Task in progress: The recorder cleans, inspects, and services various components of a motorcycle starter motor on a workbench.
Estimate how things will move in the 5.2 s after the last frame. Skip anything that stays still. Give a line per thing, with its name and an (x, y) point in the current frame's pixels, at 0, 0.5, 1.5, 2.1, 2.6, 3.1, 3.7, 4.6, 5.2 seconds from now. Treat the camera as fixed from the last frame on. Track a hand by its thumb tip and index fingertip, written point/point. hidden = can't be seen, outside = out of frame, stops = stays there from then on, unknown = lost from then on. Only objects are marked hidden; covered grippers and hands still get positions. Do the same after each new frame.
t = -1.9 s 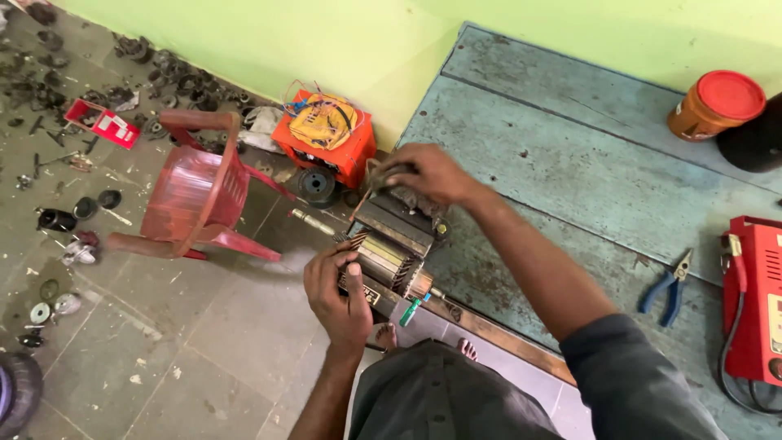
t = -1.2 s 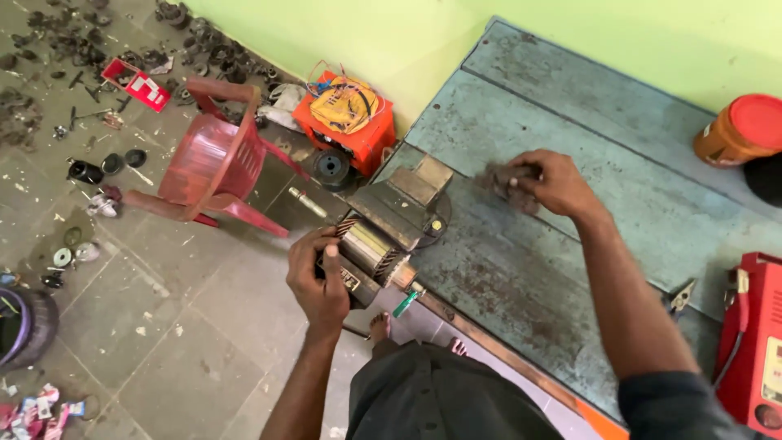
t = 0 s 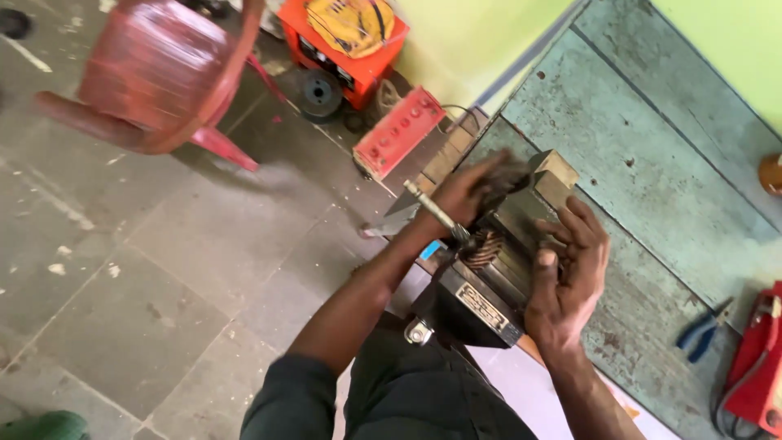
dirty grey cotton rag: (503, 181) (505, 187) (491, 194) (375, 333) (368, 376) (462, 400) (495, 300) (508, 282) (460, 317)
left hand: (485, 182)/(506, 144) (473, 197)/(500, 173) (477, 209)/(491, 186) (357, 328)/(374, 314) (337, 372)/(355, 354) (443, 392)/(451, 355) (513, 331)/(515, 319) (562, 306)/(564, 290) (564, 311)/(569, 294)
right hand: (541, 250)/(560, 212) (545, 245)/(571, 221) (528, 246)/(544, 229) (528, 263)/(547, 245) (537, 267)/(558, 248) (517, 428)/(526, 413) (485, 297)/(495, 295) (507, 284)/(514, 279) (463, 320)/(472, 313)

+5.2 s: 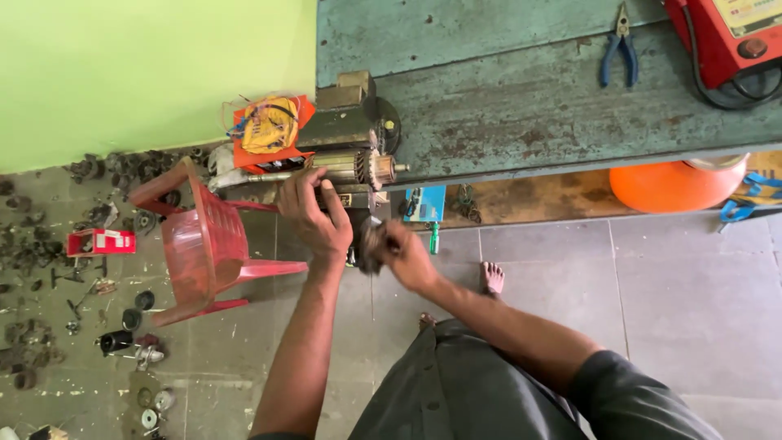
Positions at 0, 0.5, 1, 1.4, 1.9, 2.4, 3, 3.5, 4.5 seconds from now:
dirty grey cotton rag: (371, 247) (380, 211) (382, 192) (418, 175) (407, 172) (549, 170) (515, 106) (547, 78) (618, 16)
blue-handled needle-nose pliers: (621, 45) (621, 45) (621, 45) (621, 45) (621, 45) (621, 45) (621, 45) (621, 45) (584, 21)
left hand: (326, 179)/(323, 168) (323, 180)/(324, 168) (318, 182)/(319, 171) (321, 179)/(318, 165) (319, 181)/(315, 168) (331, 171)/(321, 163) (515, 98)/(512, 90) (593, 79)/(576, 101) (594, 23)/(582, 21)
right hand: (377, 248)/(376, 237) (378, 201)/(377, 192) (388, 208)/(388, 193) (425, 186)/(426, 174) (399, 150)/(397, 160) (578, 153)/(562, 149) (539, 132)/(528, 106) (632, 58)/(631, 38) (614, 18)/outside

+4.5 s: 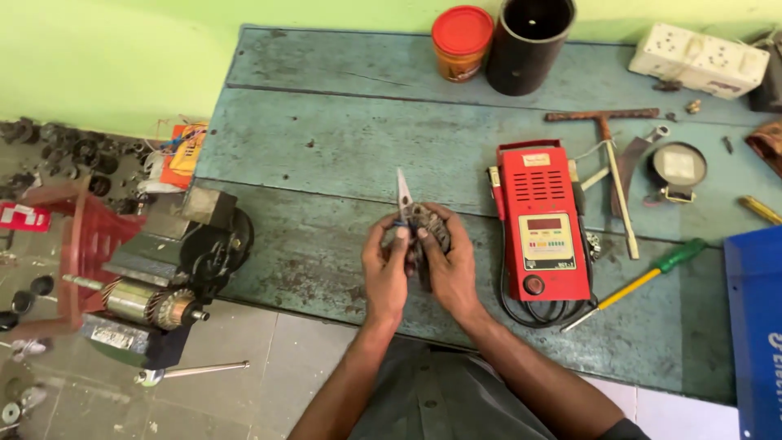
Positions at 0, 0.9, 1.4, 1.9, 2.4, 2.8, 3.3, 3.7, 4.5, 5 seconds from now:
dirty grey cotton rag: (426, 232) (406, 232) (395, 254) (399, 276) (402, 238) (413, 274) (438, 242) (410, 231) (413, 227) (403, 228)
blue-handled needle-nose pliers: (406, 220) (389, 219) (386, 233) (383, 234) (384, 225) (396, 225) (329, 233) (355, 246) (360, 258) (379, 269)
left hand: (404, 232)/(405, 219) (377, 224)/(380, 219) (362, 249)/(372, 230) (367, 247)/(374, 249) (381, 248)/(383, 249) (377, 232)/(387, 242) (324, 245)/(354, 243) (372, 261)/(364, 272) (361, 264)/(371, 283) (379, 262)/(392, 282)
right hand: (421, 234)/(427, 207) (395, 237)/(411, 222) (405, 240)/(387, 239) (406, 236)/(392, 261) (401, 242)/(408, 222) (428, 231)/(405, 260) (458, 219)/(443, 214) (432, 219)/(423, 210) (436, 205)/(418, 200) (417, 204)/(396, 212)

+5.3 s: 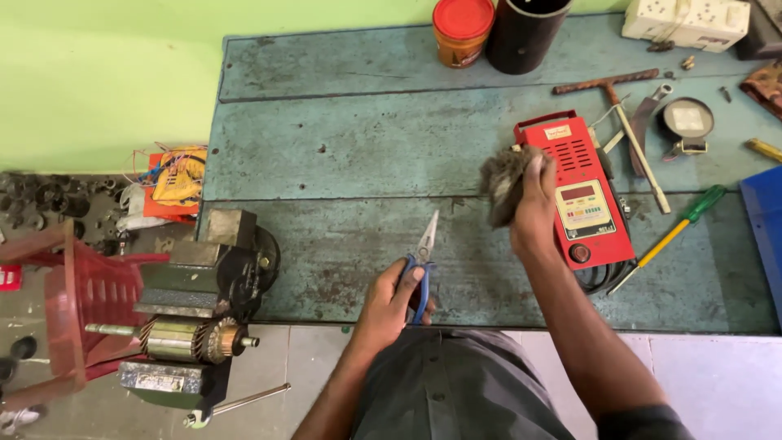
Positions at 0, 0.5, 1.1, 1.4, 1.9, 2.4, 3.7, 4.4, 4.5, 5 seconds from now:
dirty grey cotton rag: (506, 182) (452, 211) (452, 248) (458, 245) (698, 231) (742, 238) (427, 261) (434, 265) (444, 269) (421, 265)
blue-handled needle-nose pliers: (422, 263) (425, 261) (288, 151) (287, 148) (287, 155) stops
green and yellow screwdriver: (668, 237) (668, 237) (668, 237) (668, 237) (668, 237) (724, 227) (424, 242) (426, 258) (422, 255) (409, 250)
left hand: (417, 269)/(426, 281) (431, 261)/(427, 272) (299, 167)/(279, 160) (295, 165)/(272, 157) (425, 239)/(420, 229) (412, 233)/(408, 224) (435, 226)/(435, 205) (433, 237)/(432, 218) (425, 233)/(424, 213) (402, 230)/(414, 197)
right hand: (523, 160)/(519, 152) (442, 208)/(463, 192) (447, 254)/(455, 232) (449, 251)/(457, 231) (697, 226)/(719, 216) (709, 234)/(761, 221) (423, 266)/(425, 244) (424, 290)/(423, 260) (446, 284)/(435, 270) (415, 260)/(412, 243)

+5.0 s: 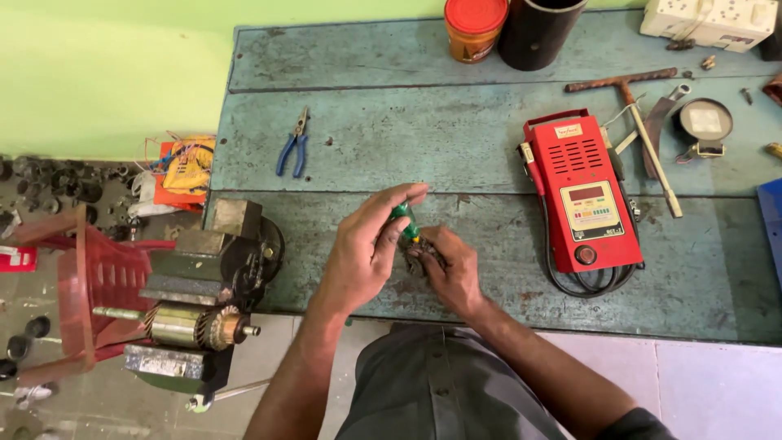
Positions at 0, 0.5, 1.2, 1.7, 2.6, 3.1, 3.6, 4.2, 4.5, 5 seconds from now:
dirty grey cotton rag: (424, 255) (420, 267) (479, 256) (417, 204) (501, 178) (444, 196) (462, 203) (469, 246) (466, 246) (665, 187)
green and yellow screwdriver: (412, 237) (413, 244) (377, 243) (412, 241) (427, 237) (420, 240) (416, 232) (325, 130) (313, 120) (312, 152)
rusty T-handle socket wrench: (646, 139) (646, 139) (646, 139) (646, 139) (646, 139) (646, 139) (646, 139) (646, 139) (646, 139) (638, 124)
left hand: (406, 217)/(420, 184) (418, 222)/(414, 201) (378, 219)/(375, 198) (412, 252)/(416, 230) (430, 246)/(435, 240) (419, 245)/(423, 239) (424, 232)/(417, 232) (330, 148)/(321, 119) (315, 134)/(316, 133) (378, 231)/(374, 221)
right hand: (419, 251)/(417, 233) (418, 266)/(421, 248) (480, 246)/(475, 230) (418, 218)/(407, 200) (527, 148)/(495, 161) (439, 184)/(435, 189) (483, 182)/(454, 179) (454, 245)/(461, 231) (451, 247)/(462, 230) (665, 181)/(683, 169)

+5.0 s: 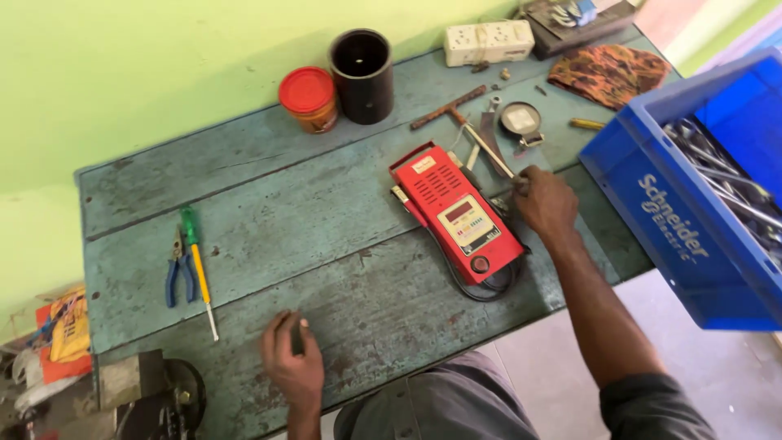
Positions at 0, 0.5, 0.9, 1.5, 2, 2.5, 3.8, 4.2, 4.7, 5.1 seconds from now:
dirty grey cotton rag: (520, 186) (553, 174) (537, 198) (393, 273) (318, 334) (388, 311) (290, 314) (350, 329) (311, 285) (350, 304)
rusty T-handle socket wrench: (481, 143) (527, 86) (494, 108) (300, 318) (287, 341) (275, 332) (295, 302) (346, 342) (343, 282) (356, 318)
left hand: (300, 321)/(292, 313) (306, 316)/(303, 307) (312, 311)/(310, 302) (244, 322)/(244, 319) (271, 336)/(254, 352) (186, 327)/(195, 349) (268, 347)/(258, 307) (269, 290)/(278, 281) (269, 260)/(256, 243) (248, 250)/(229, 209)
right hand: (519, 182)/(527, 168) (532, 167)/(531, 160) (520, 195)/(524, 180) (378, 258)/(379, 239) (316, 335)/(310, 320) (391, 340)/(381, 321) (295, 321)/(293, 303) (332, 312)/(319, 332) (311, 291)/(306, 269) (317, 281)/(306, 295)

